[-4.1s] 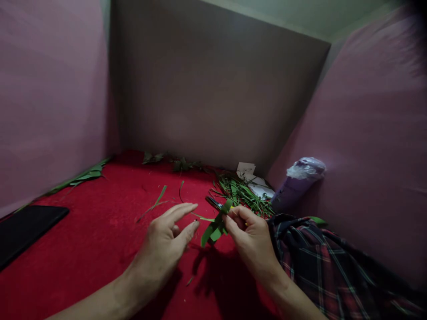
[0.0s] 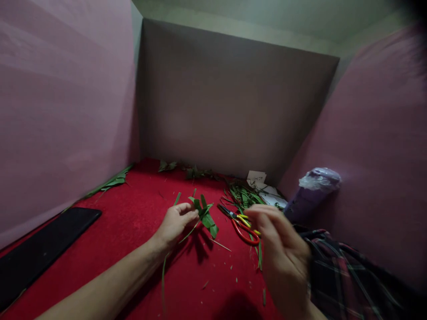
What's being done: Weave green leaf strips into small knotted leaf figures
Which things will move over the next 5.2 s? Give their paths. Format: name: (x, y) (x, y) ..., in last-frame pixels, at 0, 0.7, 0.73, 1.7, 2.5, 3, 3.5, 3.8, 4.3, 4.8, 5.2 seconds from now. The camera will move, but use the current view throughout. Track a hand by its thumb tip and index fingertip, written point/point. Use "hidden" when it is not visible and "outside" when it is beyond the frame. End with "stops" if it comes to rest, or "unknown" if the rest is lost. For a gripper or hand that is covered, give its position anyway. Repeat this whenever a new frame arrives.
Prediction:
woven green leaf figure with stem: (204, 215) (203, 217) (203, 218) (200, 211) stops
left hand: (203, 214)/(200, 216) (196, 227)/(192, 233) (195, 226)/(192, 233) (197, 219)/(196, 230) (195, 219)/(197, 229) (195, 216)/(198, 226) (194, 218)/(203, 221) (187, 219)/(198, 209) (191, 218)/(196, 214) (195, 222)/(195, 213) (195, 221)/(195, 212)
right hand: (261, 224)/(252, 221) (230, 232)/(224, 235) (230, 232)/(224, 235) unknown

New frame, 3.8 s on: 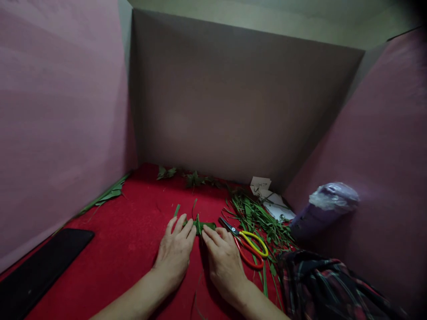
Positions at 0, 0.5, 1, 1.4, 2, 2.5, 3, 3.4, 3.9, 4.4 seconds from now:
left hand: (185, 241)/(198, 228) (190, 239)/(195, 232) (194, 243)/(195, 231) (194, 243)/(194, 230) (194, 242)/(195, 230) (189, 235)/(192, 226) (190, 235)/(193, 233) (190, 230)/(190, 234) (190, 227)/(190, 231) (190, 224)/(188, 229)
right hand: (212, 249)/(199, 231) (210, 244)/(203, 233) (207, 243)/(203, 232) (208, 244)/(203, 235) (205, 248)/(201, 237) (206, 247)/(201, 238) stops

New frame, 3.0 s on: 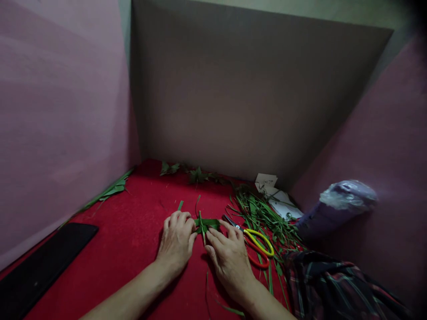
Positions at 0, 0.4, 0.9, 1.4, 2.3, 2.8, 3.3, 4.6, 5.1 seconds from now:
long green leaf: (113, 186) (113, 186) (113, 186) (113, 186) (113, 186) (113, 186) (113, 186) hidden (115, 172)
left hand: (193, 231)/(196, 230) (193, 227)/(194, 231) (193, 224)/(193, 228) (193, 221)/(191, 226) (192, 217)/(190, 219) (190, 217)/(190, 215) (189, 217)/(190, 213) unknown
right hand: (209, 245)/(204, 237) (210, 244)/(204, 236) (209, 245)/(205, 235) (209, 245)/(205, 238) (209, 246)/(204, 237) (217, 246)/(209, 239) (227, 255)/(219, 252) (220, 266)/(211, 266) (218, 268)/(210, 268)

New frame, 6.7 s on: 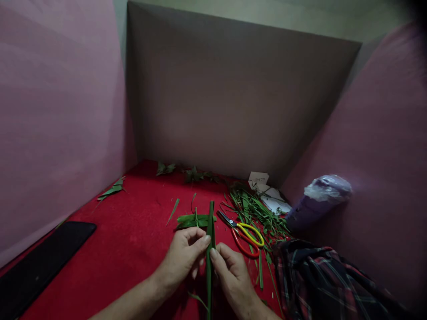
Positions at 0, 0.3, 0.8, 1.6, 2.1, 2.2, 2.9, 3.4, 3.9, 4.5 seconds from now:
long green leaf: (210, 251) (205, 250) (214, 256) (204, 257) (202, 257) (200, 258) (211, 268) (201, 277) (201, 278) (197, 275)
left hand: (212, 234)/(206, 247) (219, 247)/(209, 248) (210, 237)/(205, 245) (212, 239)/(206, 246) (205, 231)/(199, 238) (205, 233)/(197, 241) (218, 251)/(209, 258) (215, 248)/(208, 256) stops
right hand: (212, 251)/(211, 269) (209, 255)/(209, 271) (219, 243)/(219, 260) (211, 253)/(214, 270) (209, 256)/(211, 277) (208, 257)/(207, 269) (220, 236)/(220, 244) (212, 242)/(216, 251) (215, 246)/(218, 253) (233, 222)/(231, 227)

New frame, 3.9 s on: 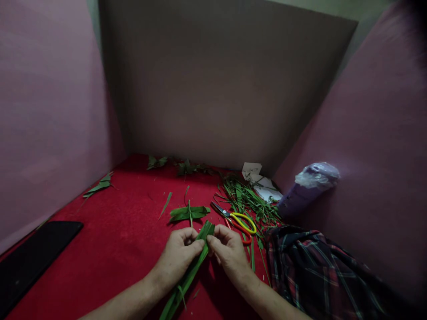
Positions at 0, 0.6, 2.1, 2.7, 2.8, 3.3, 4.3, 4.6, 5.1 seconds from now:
long green leaf: (191, 270) (188, 267) (194, 266) (191, 267) (192, 268) (204, 261) (205, 261) stops
right hand: (207, 237)/(210, 244) (225, 213)/(224, 218) (208, 238)/(207, 247) (203, 242)/(206, 245) (203, 242)/(209, 249) (209, 234)/(214, 241) (210, 236)/(213, 242) (205, 238)/(206, 244) (206, 242)/(211, 249)

